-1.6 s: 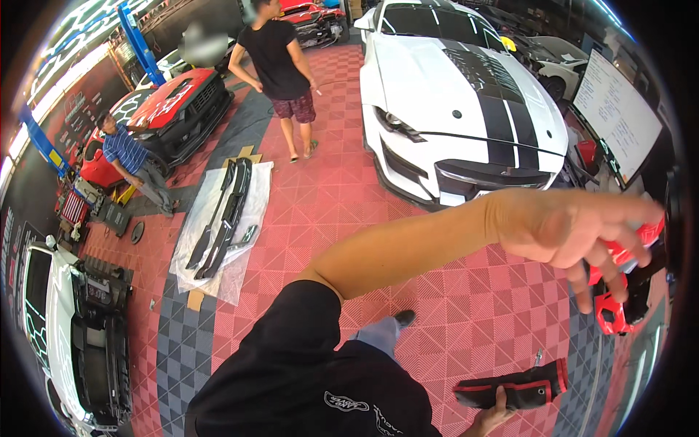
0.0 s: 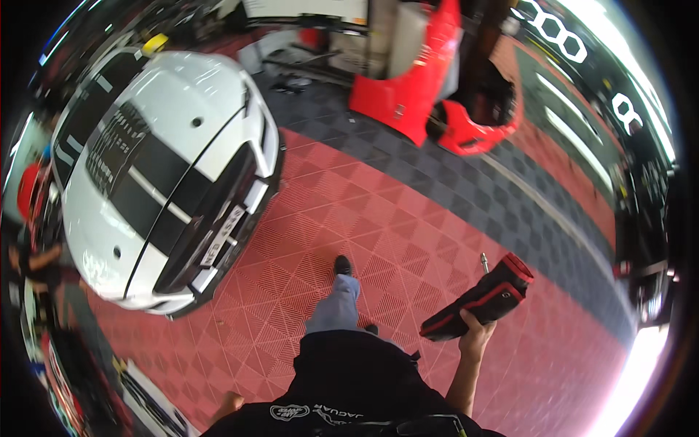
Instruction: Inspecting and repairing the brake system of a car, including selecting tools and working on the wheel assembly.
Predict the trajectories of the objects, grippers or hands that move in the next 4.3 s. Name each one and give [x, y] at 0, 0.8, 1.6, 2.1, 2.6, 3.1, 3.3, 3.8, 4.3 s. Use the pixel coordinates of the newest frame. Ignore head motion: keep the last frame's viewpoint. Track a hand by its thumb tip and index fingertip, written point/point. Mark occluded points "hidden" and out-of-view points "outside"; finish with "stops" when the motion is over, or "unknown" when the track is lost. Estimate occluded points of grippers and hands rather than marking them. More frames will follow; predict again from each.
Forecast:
black tool roll with red trim: [481, 299] [362, 74] [297, 20] [271, 12] [232, 15] [211, 15] [201, 13] [202, 10] [221, 1]
ratchet wrench with black handle: [485, 265] [348, 58] hidden hidden hidden hidden [193, 13] [198, 11] hidden
left hand: [248, 399]/[247, 394] [290, 178]/[288, 178] [277, 147]/[278, 154] [255, 81]/[255, 85] [229, 59]/[225, 61] [197, 35]/[195, 35] [193, 42]/[190, 43] [182, 41]/[181, 42] [187, 41]/[187, 43]
right hand: [463, 312]/[475, 297] [357, 87]/[357, 76] [295, 29]/[293, 23] [274, 21]/[270, 15] [231, 17]/[231, 15] [211, 18]/[210, 18] [201, 15]/[200, 14] [201, 15]/[202, 13] [217, 4]/[221, 2]

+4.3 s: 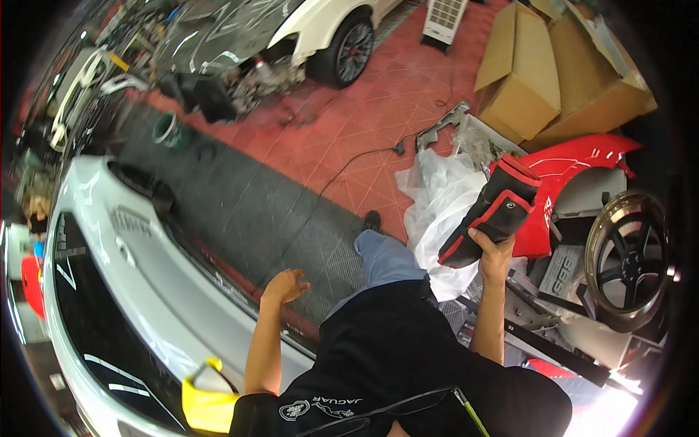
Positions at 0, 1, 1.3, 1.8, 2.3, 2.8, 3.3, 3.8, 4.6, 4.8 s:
black tool roll with red trim: [491, 214] [484, 48] [493, 38] [517, 26] [532, 13] [537, 12] outside outside stops
ratchet wrench with black handle: hidden hidden hidden [519, 19] [534, 8] [537, 8] outside outside hidden hidden
left hand: [309, 285]/[301, 274] [332, 77]/[329, 81] [385, 9]/[386, 11] [363, 64]/[362, 64] [429, 16]/[428, 19] [489, 4]/[490, 7] outside outside outside/[461, 1] outside
right hand: [475, 232]/[484, 218] [469, 44]/[484, 48] [478, 32]/[491, 37] [505, 22]/[516, 25] [521, 8]/[531, 13] [530, 9]/[536, 11] outside outside stops

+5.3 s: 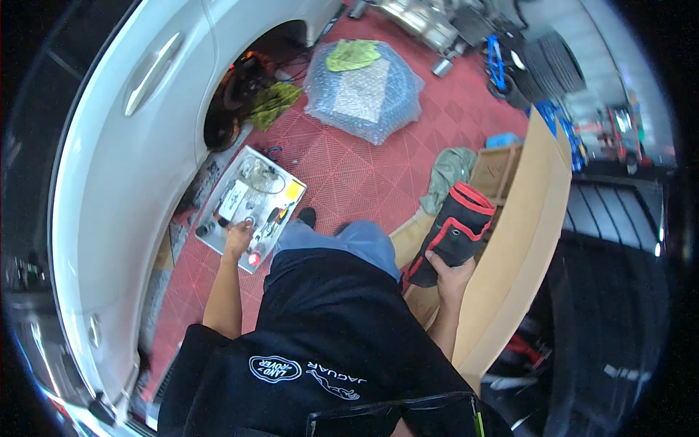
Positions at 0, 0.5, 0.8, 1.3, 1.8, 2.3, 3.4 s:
black tool roll with red trim: [451, 235] [397, 105] [333, 107] [281, 169] [311, 166] [327, 165] [324, 164]
left hand: [250, 229]/[248, 227] [312, 285]/[315, 284] [393, 270]/[395, 267] [375, 209]/[370, 212] [365, 167]/[363, 171] [389, 126]/[389, 125] [374, 155]/[376, 158]
right hand: [430, 251]/[447, 235] [408, 139]/[401, 110] [367, 124]/[344, 101] [309, 147]/[282, 155] [326, 156]/[314, 162] [332, 154]/[325, 159] [307, 161]/[305, 160]

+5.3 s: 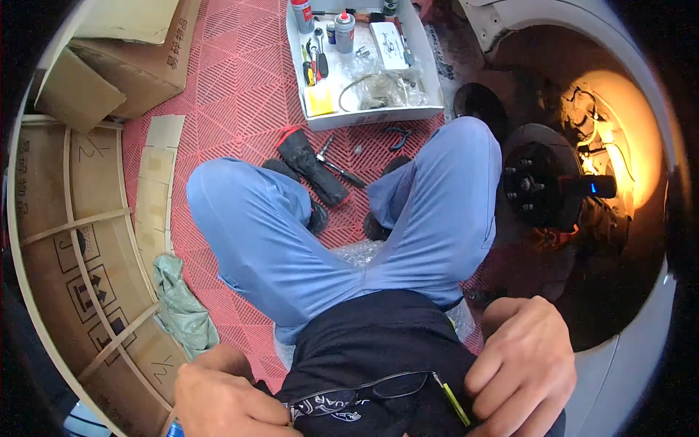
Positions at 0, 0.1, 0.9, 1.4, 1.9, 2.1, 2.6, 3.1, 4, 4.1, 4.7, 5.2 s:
ratchet wrench with black handle: [339, 170] [339, 170] [339, 170] [339, 170] [339, 170] [339, 170] [339, 170] [338, 177] [387, 55] [391, 54] [397, 54] [417, 67]
left hand: outside outside outside outside [176, 409]/[154, 359] [153, 163]/[182, 99] [333, 157]/[321, 152] [324, 173]/[319, 166] [373, 62]/[370, 49] [362, 59]/[363, 32] [351, 37]/[353, 16] [379, 31]/[381, 14]

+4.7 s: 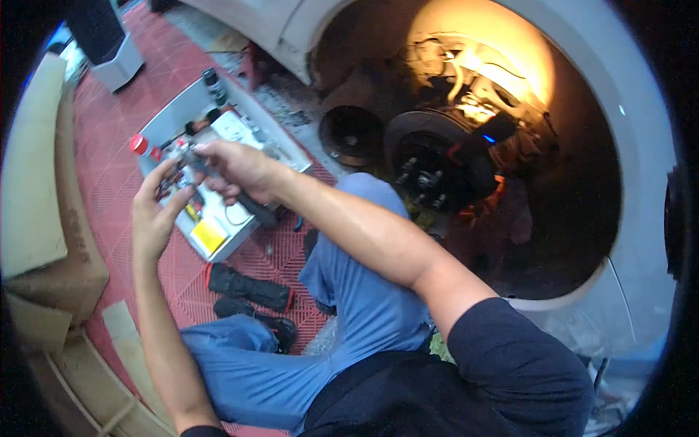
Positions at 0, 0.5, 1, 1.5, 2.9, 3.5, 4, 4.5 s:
ratchet wrench with black handle: [224, 184] [247, 181] [240, 180] [228, 177] [372, 74] [437, 56] [442, 69] [443, 69]
small metal socket bit: hidden hidden hidden hidden [419, 70] [448, 94] [456, 107] [454, 109]
left hand: [186, 184]/[178, 158] [203, 161]/[195, 142] [183, 153]/[184, 155] [165, 139]/[176, 146] [366, 51]/[367, 60] [416, 57]/[414, 63] [430, 72]/[428, 80] [428, 74]/[427, 83]
right hand: [203, 141]/[203, 175] [224, 133]/[222, 168] [213, 140]/[207, 173] [225, 134]/[215, 170] [360, 118]/[372, 90] [464, 49]/[464, 51] [463, 60]/[450, 56] [466, 54]/[457, 49]

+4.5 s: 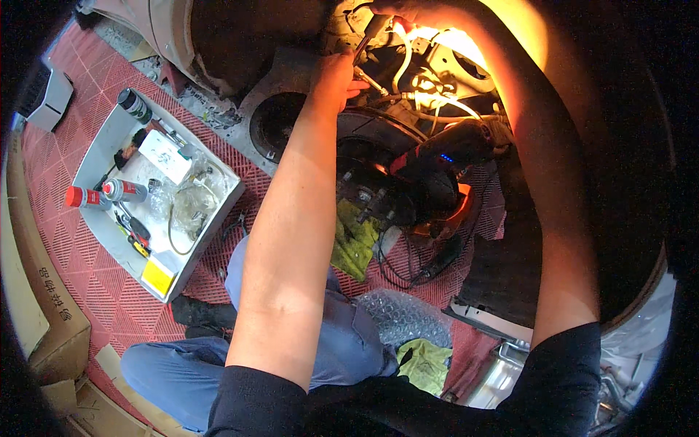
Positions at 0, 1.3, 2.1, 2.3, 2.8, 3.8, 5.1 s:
ratchet wrench with black handle: [366, 40] [219, 112] [144, 266] [112, 263] [121, 222] [132, 232] [139, 243]
small metal socket bit: [384, 93] hidden hidden hidden hidden [65, 242] [122, 242]
left hand: [349, 49]/[351, 59] [168, 142]/[169, 114] [93, 253]/[101, 246] [90, 258]/[101, 253] [83, 245]/[92, 251] [63, 251]/[62, 228] [113, 239]/[122, 229]

